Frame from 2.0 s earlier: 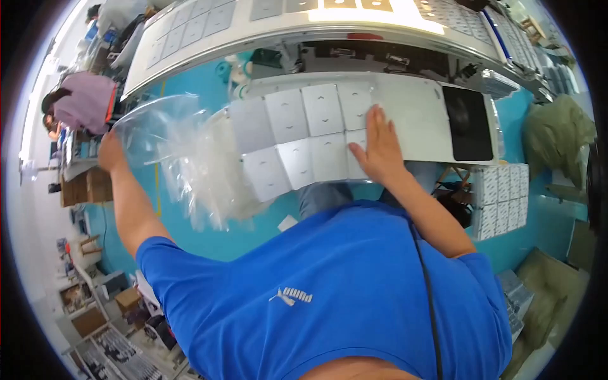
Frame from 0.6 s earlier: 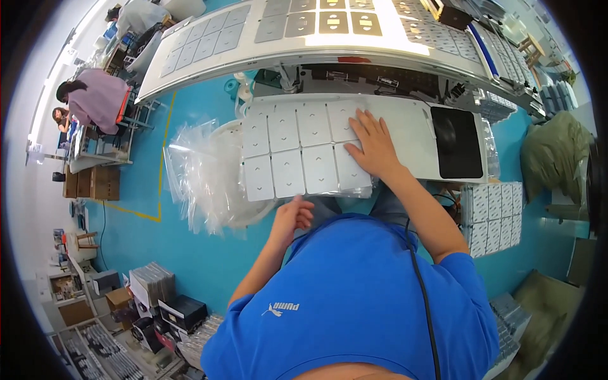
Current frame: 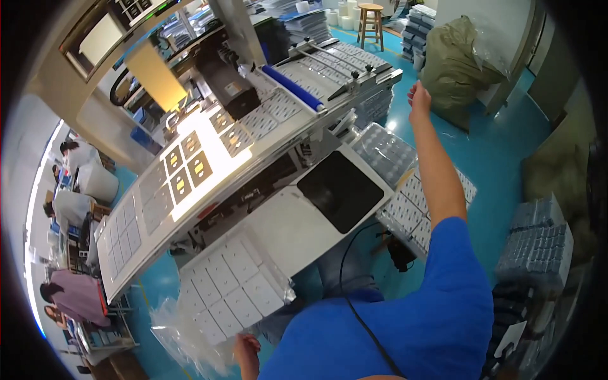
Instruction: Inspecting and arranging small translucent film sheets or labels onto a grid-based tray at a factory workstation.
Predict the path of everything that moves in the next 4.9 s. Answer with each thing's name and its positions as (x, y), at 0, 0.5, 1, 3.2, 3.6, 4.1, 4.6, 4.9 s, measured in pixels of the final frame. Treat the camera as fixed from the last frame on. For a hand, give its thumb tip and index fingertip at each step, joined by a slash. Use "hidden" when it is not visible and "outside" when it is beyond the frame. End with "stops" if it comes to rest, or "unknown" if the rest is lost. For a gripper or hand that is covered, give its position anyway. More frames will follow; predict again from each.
sheet with blue-printed backing labels: (337, 65) (337, 65) (351, 58) (429, 200) (426, 210) stops
left hand: (241, 335)/(252, 341) (241, 297)/(249, 305) (238, 276)/(245, 282) (270, 332)/(270, 334) (234, 338)/(241, 336) (236, 332)/(235, 333) (237, 327)/(224, 319) (238, 328)/(225, 320)
right hand: (421, 80)/(412, 85) (392, 51)/(386, 67) (393, 59)/(389, 67) (483, 193)/(486, 193) (399, 183)/(401, 179) (309, 232)/(308, 229) (306, 236)/(305, 234) (306, 236)/(305, 234)

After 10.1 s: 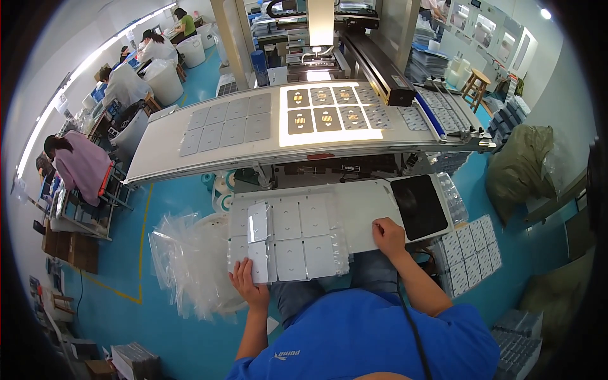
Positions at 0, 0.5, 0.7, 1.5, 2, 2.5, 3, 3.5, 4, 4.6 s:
gray eight-panel film sheet: (277, 239) (278, 239) (278, 240) (279, 240) (278, 240) (278, 240) (218, 252) (152, 134) (153, 147) (164, 142)
left hand: (261, 276)/(252, 261) (261, 278)/(252, 261) (261, 277)/(252, 261) (262, 277)/(252, 262) (261, 277)/(252, 261) (259, 277)/(249, 264) (178, 258)/(180, 254) (103, 148)/(109, 146) (126, 164)/(127, 164) (146, 144)/(134, 145)

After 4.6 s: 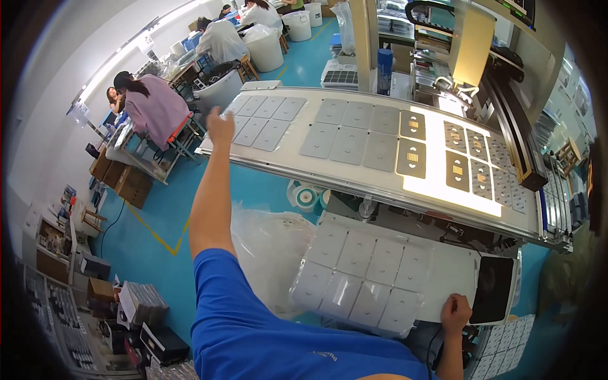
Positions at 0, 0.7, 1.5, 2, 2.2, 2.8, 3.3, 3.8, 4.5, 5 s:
gray eight-panel film sheet: (261, 120) (262, 120) (294, 120) stops
clear plastic bag: (364, 275) (364, 275) (372, 274) (372, 274) (375, 275) (373, 277) (372, 275) (365, 271) (364, 273) (338, 256)
left hand: (238, 113)/(224, 109) (283, 148)/(276, 131) (395, 337)/(404, 328) (396, 330)/(397, 327) (396, 331)/(397, 328) (397, 321)/(396, 319) (413, 318)/(415, 307) (406, 287)/(393, 284) (402, 272)/(389, 270) (359, 239)/(352, 245)
right hand: (455, 301)/(455, 299) (456, 301)/(456, 300) (428, 323)/(428, 319) (405, 335)/(403, 332) (405, 333)/(401, 332) (407, 331)/(403, 332) (411, 323)/(406, 332) (405, 322)/(402, 329) (402, 313)/(428, 290) (414, 302)/(429, 282)

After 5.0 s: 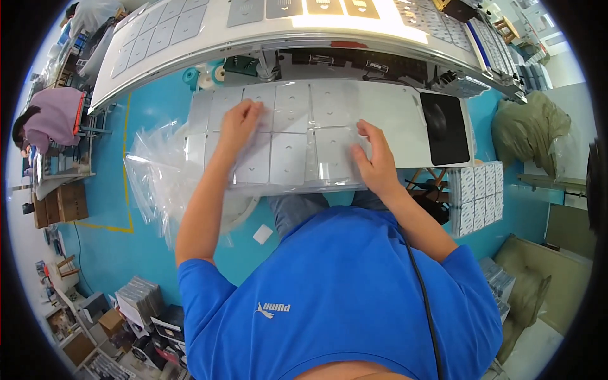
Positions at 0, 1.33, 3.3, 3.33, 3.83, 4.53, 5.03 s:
clear plastic bag: (252, 135) (132, 181) (146, 164) (146, 164) (160, 170) (158, 181) (171, 188)
gray eight-panel film sheet: (275, 133) (291, 147) (302, 143) stops
sheet with blue-printed backing labels: (494, 49) (494, 49) (530, 81) (538, 93) (560, 203) (473, 188) (480, 194)
left hand: (264, 105)/(260, 117) (74, 197)/(76, 202) (179, 209)/(165, 207) (180, 206)/(163, 201) (197, 176)/(185, 169) (182, 183)/(173, 178) (192, 193)/(195, 186)
right hand: (356, 151)/(363, 124) (345, 147)/(353, 118) (548, 108)/(546, 109) (552, 113)/(550, 115) (580, 196)/(577, 200) (502, 207)/(499, 206) (514, 215)/(517, 217)

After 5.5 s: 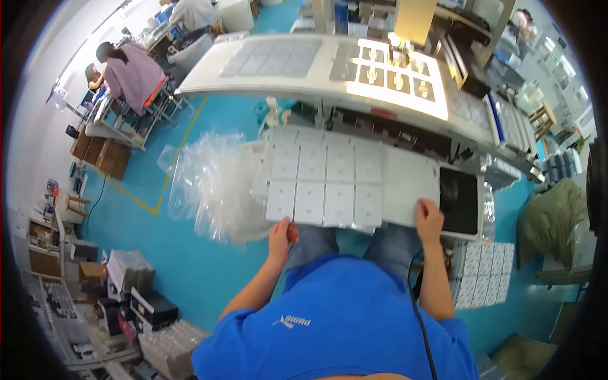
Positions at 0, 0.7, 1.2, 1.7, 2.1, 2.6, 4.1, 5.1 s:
left hand: (287, 218)/(296, 227) (284, 201)/(279, 189) stops

